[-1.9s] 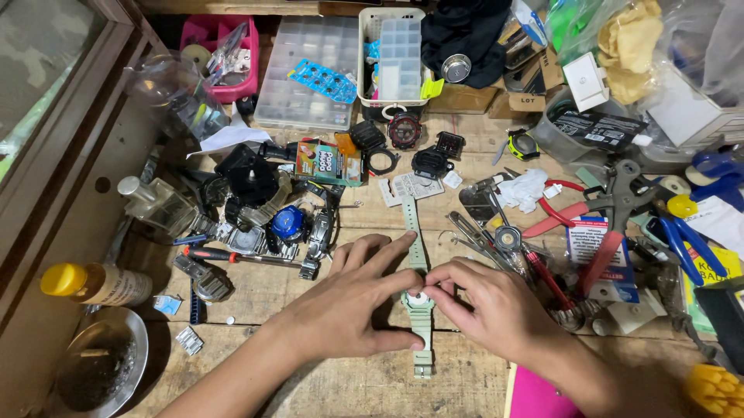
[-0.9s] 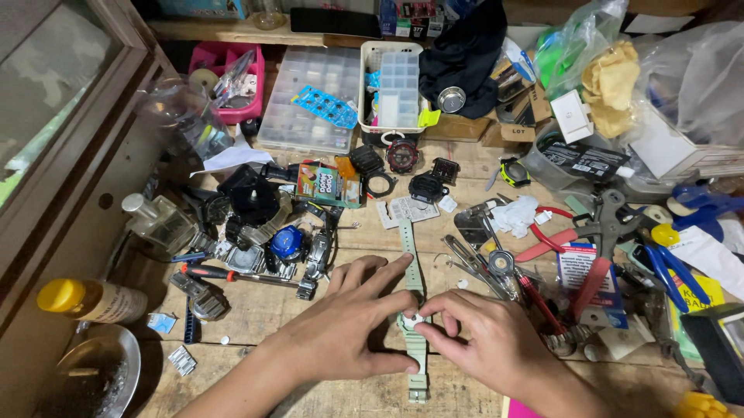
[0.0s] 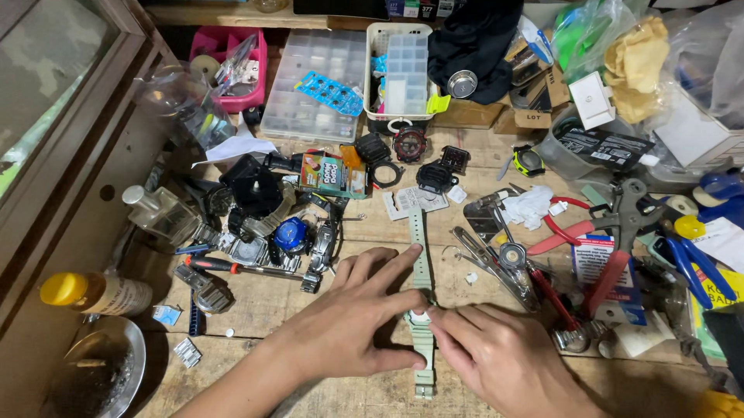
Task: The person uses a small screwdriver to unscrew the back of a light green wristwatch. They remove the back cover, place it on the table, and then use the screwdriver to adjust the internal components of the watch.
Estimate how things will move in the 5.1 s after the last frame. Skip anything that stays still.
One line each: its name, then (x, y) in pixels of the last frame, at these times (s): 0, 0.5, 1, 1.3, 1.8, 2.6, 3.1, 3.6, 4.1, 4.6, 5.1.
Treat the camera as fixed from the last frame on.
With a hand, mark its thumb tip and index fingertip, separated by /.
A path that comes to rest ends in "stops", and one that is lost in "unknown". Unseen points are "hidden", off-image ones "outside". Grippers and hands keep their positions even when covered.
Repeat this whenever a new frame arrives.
thin black tool: hidden hidden hidden hidden hidden hidden hidden hidden hidden (501, 277) (496, 298)
left hand: (421, 368)/(414, 319) (424, 370)/(416, 323) (420, 369)/(413, 320) (420, 368)/(418, 317) (412, 352)/(416, 318) (392, 339)/(416, 315) (420, 374)/(415, 324) stops
right hand: (437, 330)/(430, 318) (466, 310)/(456, 293) (485, 299)/(485, 292) (502, 281)/(482, 272) (469, 298)/(477, 300) (473, 297)/(477, 300) (459, 305)/(460, 307) (442, 315)/(441, 311) (459, 303)/(456, 298) (489, 279)/(486, 265) (477, 302)/(484, 285)

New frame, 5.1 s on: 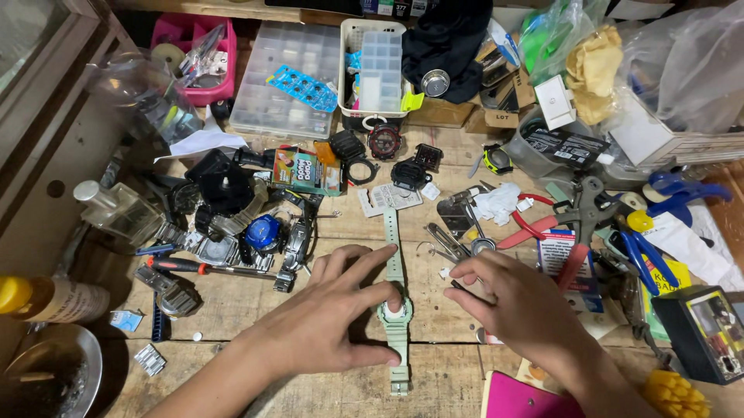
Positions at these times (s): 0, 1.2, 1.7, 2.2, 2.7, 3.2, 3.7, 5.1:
orange and yellow screwdriver: hidden (482, 252) (483, 246) (508, 228) (491, 256) (464, 266) (465, 266) (499, 252)
right hand: (449, 296)/(456, 279) (475, 262)/(477, 257) (484, 256)/(485, 237) (505, 250)/(504, 225) (497, 255)/(486, 261) (468, 259)/(458, 264) (468, 260)/(460, 261) (524, 308)/(539, 308)

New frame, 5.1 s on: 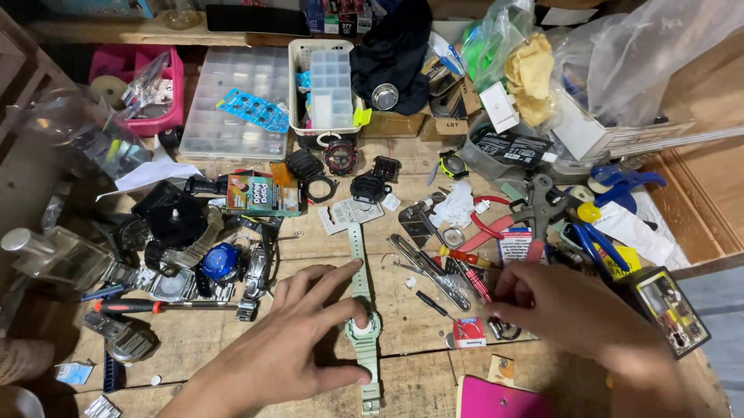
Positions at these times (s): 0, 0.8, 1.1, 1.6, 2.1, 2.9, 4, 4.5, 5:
red precision screwdriver: (477, 282) (482, 282) (501, 248) (429, 280) (426, 278) (426, 279) (412, 302) stops
right hand: (488, 308)/(503, 307) (491, 306)/(523, 309) (512, 259)/(508, 256) (433, 272)/(430, 272) (431, 273)/(425, 274) (430, 274)/(427, 275) (421, 298)/(414, 296) stops

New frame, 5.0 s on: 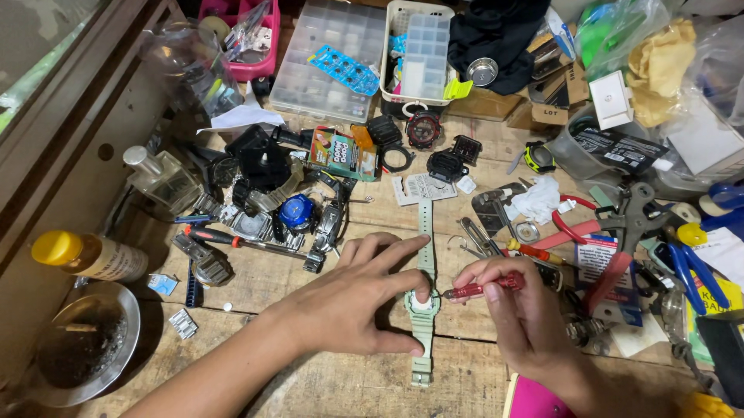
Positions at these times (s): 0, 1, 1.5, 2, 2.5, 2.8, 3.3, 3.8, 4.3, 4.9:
red precision screwdriver: (481, 287) (480, 289) (479, 290) (477, 285) (460, 293) (463, 287) (455, 284) (463, 278) (454, 285) (445, 296)
right hand: (492, 286)/(483, 283) (489, 288)/(481, 285) (487, 290)/(480, 284) (461, 295)/(479, 271) (457, 306)/(452, 291) (446, 303)/(480, 287) (459, 302)/(465, 280) (449, 292)/(478, 278) (456, 299)/(462, 291) (450, 303)/(451, 298)

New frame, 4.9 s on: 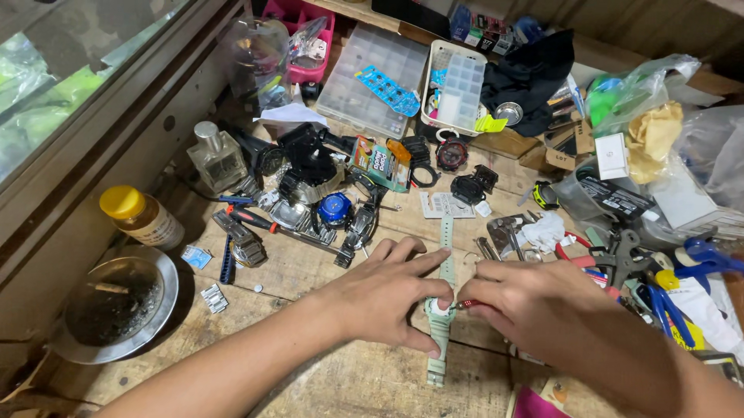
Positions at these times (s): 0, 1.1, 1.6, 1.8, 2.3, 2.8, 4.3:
red precision screwdriver: (468, 304) (519, 291) (498, 303) (496, 304) (498, 302) (524, 289) (513, 298)
left hand: (432, 358)/(442, 310) (432, 359)/(444, 311) (435, 359)/(443, 314) (435, 359)/(442, 313) (435, 358)/(444, 314) (439, 358)/(446, 314) (455, 335)/(440, 313)
right hand: (473, 311)/(472, 307) (508, 313)/(507, 299) (498, 310)/(489, 300) (495, 311)/(488, 300) (494, 309)/(491, 299) (530, 291)/(516, 286) (521, 292)/(514, 303)

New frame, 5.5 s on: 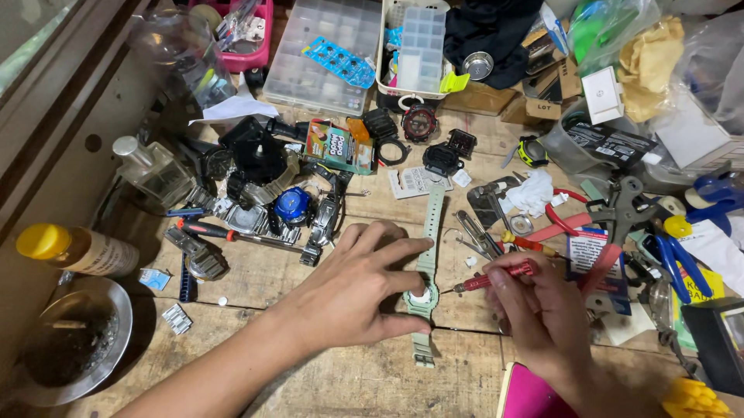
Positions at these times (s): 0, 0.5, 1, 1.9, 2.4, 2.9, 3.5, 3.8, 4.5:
red precision screwdriver: (491, 278) (483, 279) (481, 279) (477, 282) (477, 282) (478, 280) (460, 272) (452, 274) hidden
right hand: (498, 272)/(490, 274) (487, 277)/(482, 274) (485, 278)/(481, 274) (483, 281)/(477, 279) (466, 286)/(473, 280) (446, 288)/(482, 290) (438, 285)/(472, 281) (439, 288)/(459, 278) (430, 287)/(470, 278)

